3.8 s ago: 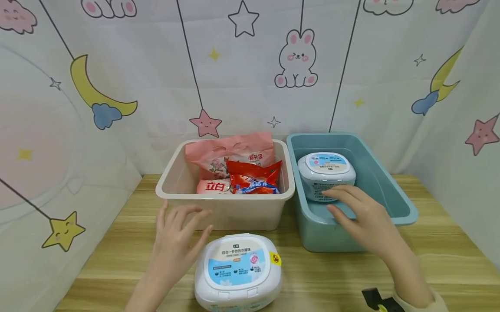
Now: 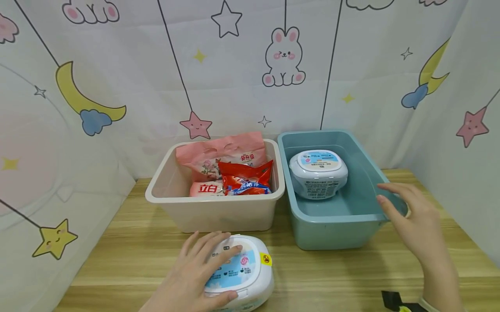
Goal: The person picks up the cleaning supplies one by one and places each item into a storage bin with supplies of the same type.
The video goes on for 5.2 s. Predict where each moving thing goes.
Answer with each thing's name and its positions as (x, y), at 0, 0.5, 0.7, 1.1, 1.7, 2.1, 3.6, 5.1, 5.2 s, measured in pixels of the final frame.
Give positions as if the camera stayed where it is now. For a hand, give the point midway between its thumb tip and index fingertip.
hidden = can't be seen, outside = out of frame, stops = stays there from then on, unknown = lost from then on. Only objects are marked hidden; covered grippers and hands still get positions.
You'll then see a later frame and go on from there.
left hand: (237, 265) (239, 267) (239, 268) (241, 269) (242, 271) stops
right hand: (370, 191) (378, 188) (381, 187) (387, 186) (388, 187) (386, 188) stops

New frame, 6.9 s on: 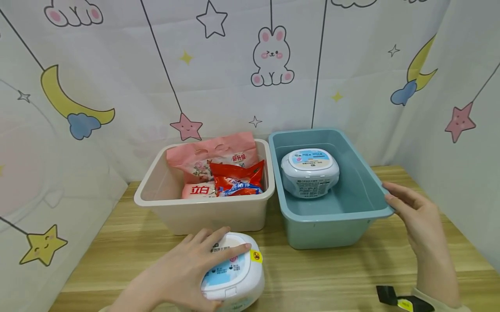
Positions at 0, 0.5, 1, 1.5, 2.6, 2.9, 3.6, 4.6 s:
white laundry pod tub with blue label and yellow sticker: (221, 273) (223, 269) (223, 264) (224, 260) (229, 243) (231, 242) (234, 232) (249, 210)
left hand: (233, 272) (235, 267) (233, 260) (234, 254) (237, 239) (239, 238) (240, 230) (259, 205)

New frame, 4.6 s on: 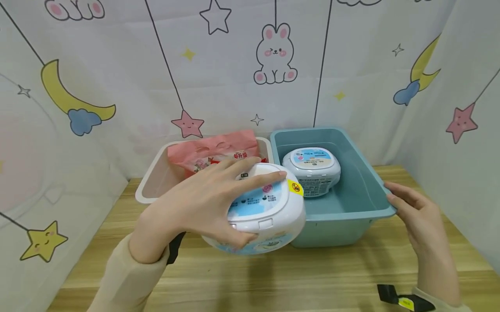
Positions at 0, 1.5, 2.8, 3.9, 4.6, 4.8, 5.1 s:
white laundry pod tub with blue label and yellow sticker: (253, 209) (271, 193) (310, 178) (324, 161) (326, 167) (328, 170) (331, 175)
left hand: (263, 205) (282, 187) (319, 173) (331, 156) (337, 163) (339, 165) (343, 172)

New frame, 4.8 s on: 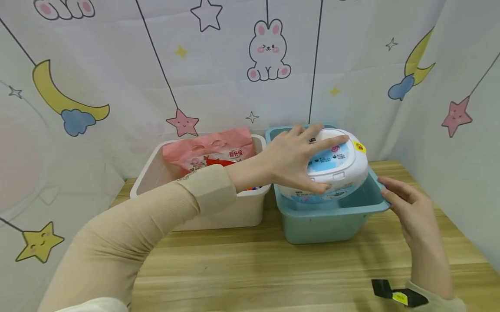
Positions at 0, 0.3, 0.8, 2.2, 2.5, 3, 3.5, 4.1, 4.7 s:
white laundry pod tub with blue label and yellow sticker: (320, 166) (324, 172) (327, 180) (326, 187) (324, 190) (321, 192) (320, 194) stops
left hand: (331, 162) (336, 168) (340, 178) (343, 186) (341, 190) (335, 192) (333, 195) stops

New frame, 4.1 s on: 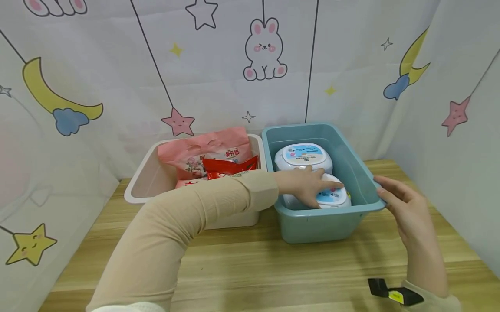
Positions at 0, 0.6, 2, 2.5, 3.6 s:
left hand: (329, 197) (326, 196) (318, 196) (318, 194) (298, 185)
right hand: (368, 183) (368, 182) (367, 182) (366, 181) (362, 171)

